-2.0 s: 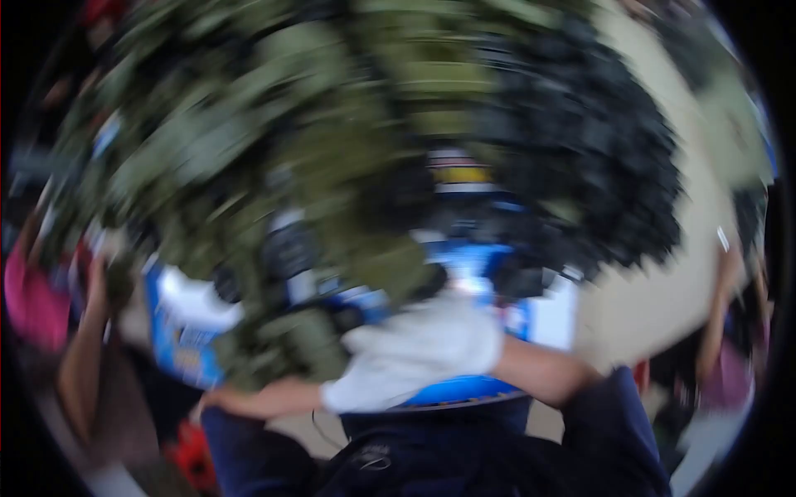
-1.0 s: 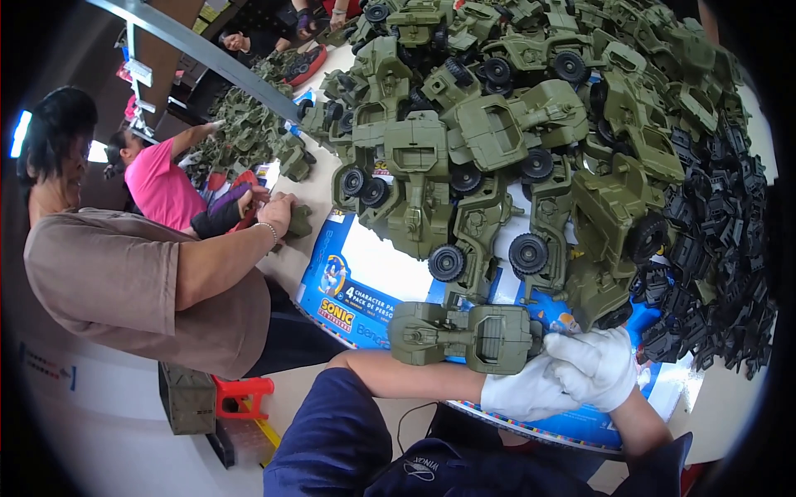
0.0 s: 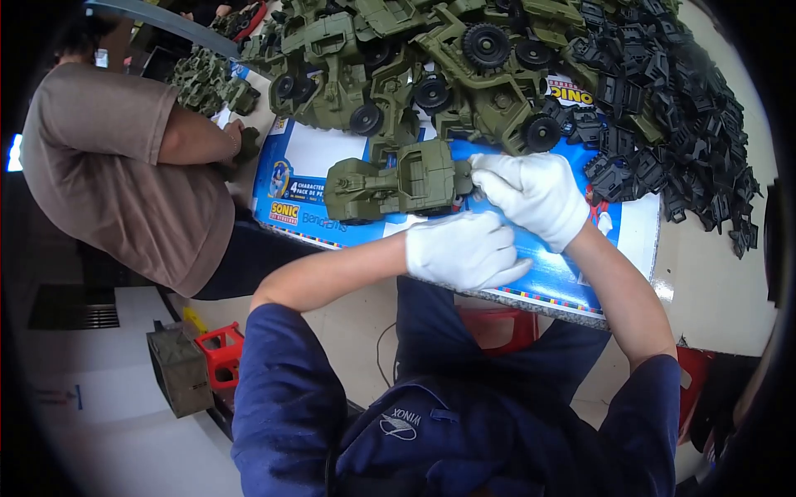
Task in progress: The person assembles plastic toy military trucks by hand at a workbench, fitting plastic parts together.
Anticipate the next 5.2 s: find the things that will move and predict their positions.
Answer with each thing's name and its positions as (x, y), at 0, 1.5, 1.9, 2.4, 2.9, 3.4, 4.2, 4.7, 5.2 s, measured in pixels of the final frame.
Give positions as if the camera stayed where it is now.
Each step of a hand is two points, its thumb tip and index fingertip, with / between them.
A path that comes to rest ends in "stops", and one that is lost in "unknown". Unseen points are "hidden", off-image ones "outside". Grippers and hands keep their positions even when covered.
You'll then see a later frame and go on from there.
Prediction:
left hand: (491, 264)/(519, 253) (390, 169)/(378, 156) (390, 166)/(371, 152) (365, 170)/(342, 158) (354, 171)/(360, 159) (298, 175)/(326, 150) (316, 155)/(341, 148) (316, 146)/(338, 145) (324, 143)/(343, 146)
right hand: (479, 176)/(481, 170) (470, 163)/(480, 155) (475, 157)/(494, 160) (480, 156)/(494, 156) (488, 154)/(497, 152) (479, 148)/(498, 161) (472, 132)/(487, 146) (480, 128)/(493, 141) (474, 135)/(489, 143)

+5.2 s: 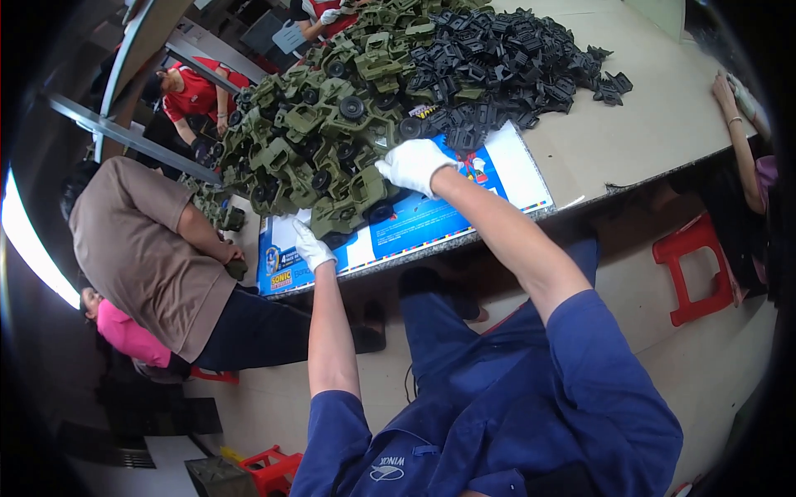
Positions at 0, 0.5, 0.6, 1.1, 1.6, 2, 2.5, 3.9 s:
left hand: (298, 217)/(314, 222) (301, 215)/(322, 222) (305, 211)/(327, 218) (301, 210)/(313, 208) (222, 478)/(221, 471) (229, 446)/(220, 432) (131, 386)/(124, 340) (233, 123)/(254, 124)
right hand: (381, 166)/(398, 171) (441, 160)/(412, 127) (495, 178)/(441, 139) (508, 192)/(514, 199) (668, 60)/(620, 23) outside (466, 109)/(448, 106) (713, 92)/(714, 92)

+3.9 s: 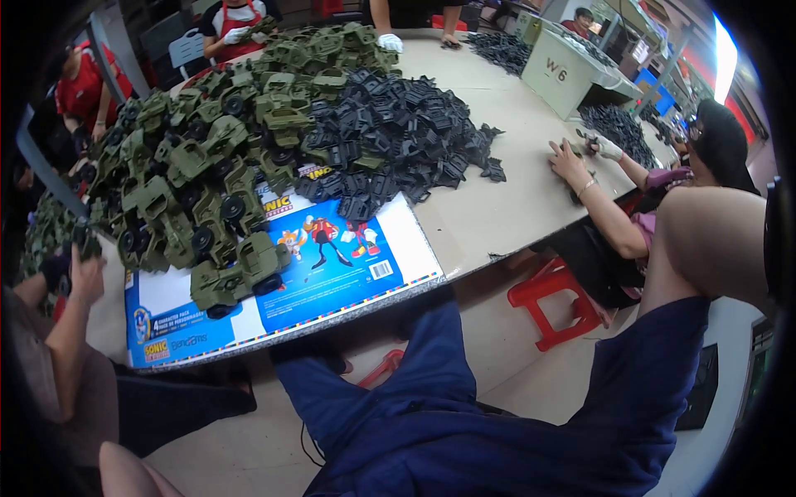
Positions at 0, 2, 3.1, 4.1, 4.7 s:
green toy military truck: (240, 276) (253, 272) (249, 348) (294, 369) (299, 366)
black plastic bumper part: hidden hidden (349, 186) (321, 268) (323, 296)
left hand: (114, 142)/(136, 149) (250, 303)/(230, 271) (229, 338)/(243, 324) (319, 371)/(303, 327) (345, 364)/(331, 320)
right hand: (590, 163)/(590, 163) (374, 255)/(361, 253) (359, 224)/(354, 198) (340, 259)/(295, 256) (345, 290)/(324, 283)

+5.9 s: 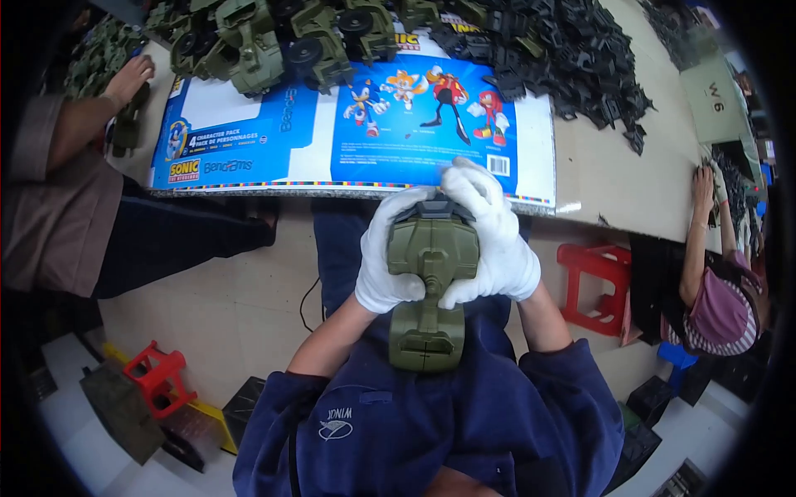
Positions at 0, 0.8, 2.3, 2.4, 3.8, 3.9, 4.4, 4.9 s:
green toy military truck: (430, 286) (612, 213) (702, 86) (702, 86) hidden hidden hidden hidden
green toy military truck: (318, 47) (318, 47) (347, 130) (337, 131) (454, 53) (454, 56) (470, 61) (480, 87)
black plastic bumper part: hidden hidden (454, 140) (451, 138) outside outside outside hidden
left hand: (435, 310)/(424, 190) (465, 170)/(444, 115) (360, 115)/(305, 83) (354, 115)/(304, 86) (499, 5)/outside (505, 11)/outside outside (487, 1)/(478, 12)
right hand: (441, 310)/(452, 179) (644, 204)/(635, 185) (464, 148)/(464, 122) (471, 142)/(465, 116) (529, 0)/outside (538, 8)/(494, 1) (491, 61)/outside (507, 32)/(515, 12)

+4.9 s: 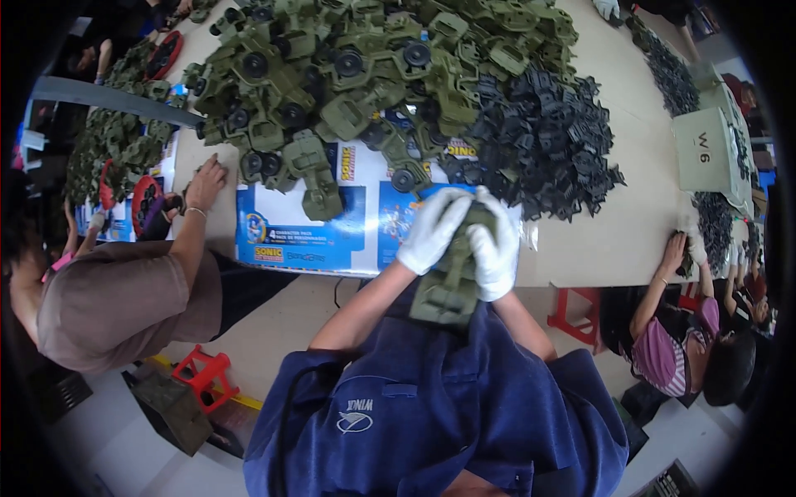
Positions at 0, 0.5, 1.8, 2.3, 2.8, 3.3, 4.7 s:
green toy military truck: (454, 265) (605, 116) hidden hidden hidden hidden hidden
green toy military truck: (376, 65) (383, 59) (457, 249) (448, 254) (435, 260) (437, 262) (467, 269)
black plastic bumper part: hidden hidden (476, 188) (489, 198) (471, 190) (479, 192) (475, 208)
left hand: (466, 205)/(462, 198) (377, 84)/(375, 46) (451, 247)/(454, 176) (439, 227)/(462, 197) (433, 214)/(443, 197) (430, 212)/(440, 204) (481, 238)/(470, 192)
right hand: (474, 229)/(486, 195) (573, 154)/(589, 141) (504, 203)/(503, 198) (498, 232)/(480, 181) (493, 199)/(468, 179) (500, 202)/(472, 185) (490, 227)/(476, 181)

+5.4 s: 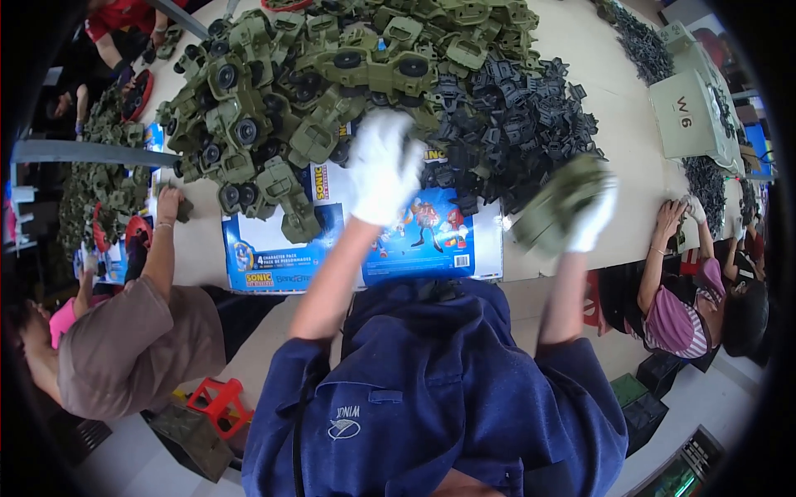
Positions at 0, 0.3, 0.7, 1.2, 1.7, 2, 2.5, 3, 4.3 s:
green toy military truck: (560, 205) (644, 128) (644, 128) (644, 128) (644, 128) (644, 128) (644, 128) (644, 128) hidden
green toy military truck: (377, 70) (385, 67) (372, 137) (361, 190) (375, 210) (376, 208) (377, 218) (443, 221) (435, 281)
black plastic bumper part: hidden hidden hidden (473, 186) (494, 238) (497, 237) (497, 224) (479, 132) (469, 205)
left hand: (418, 149)/(406, 115) (368, 86)/(382, 51) (347, 157)/(368, 140) (373, 203)/(316, 165) (349, 223)/(362, 189) (392, 229)/(340, 192) (345, 198)/(345, 186) (360, 228)/(346, 188) (463, 264)/(459, 226)
right hand: (609, 178)/(595, 162) (629, 156)/(629, 151) (507, 136)/(508, 113) (497, 189)/(495, 175) (504, 244)/(503, 232) (490, 251)/(489, 225) (483, 237)/(509, 202) (490, 141)/(475, 120) (500, 221)/(465, 198)

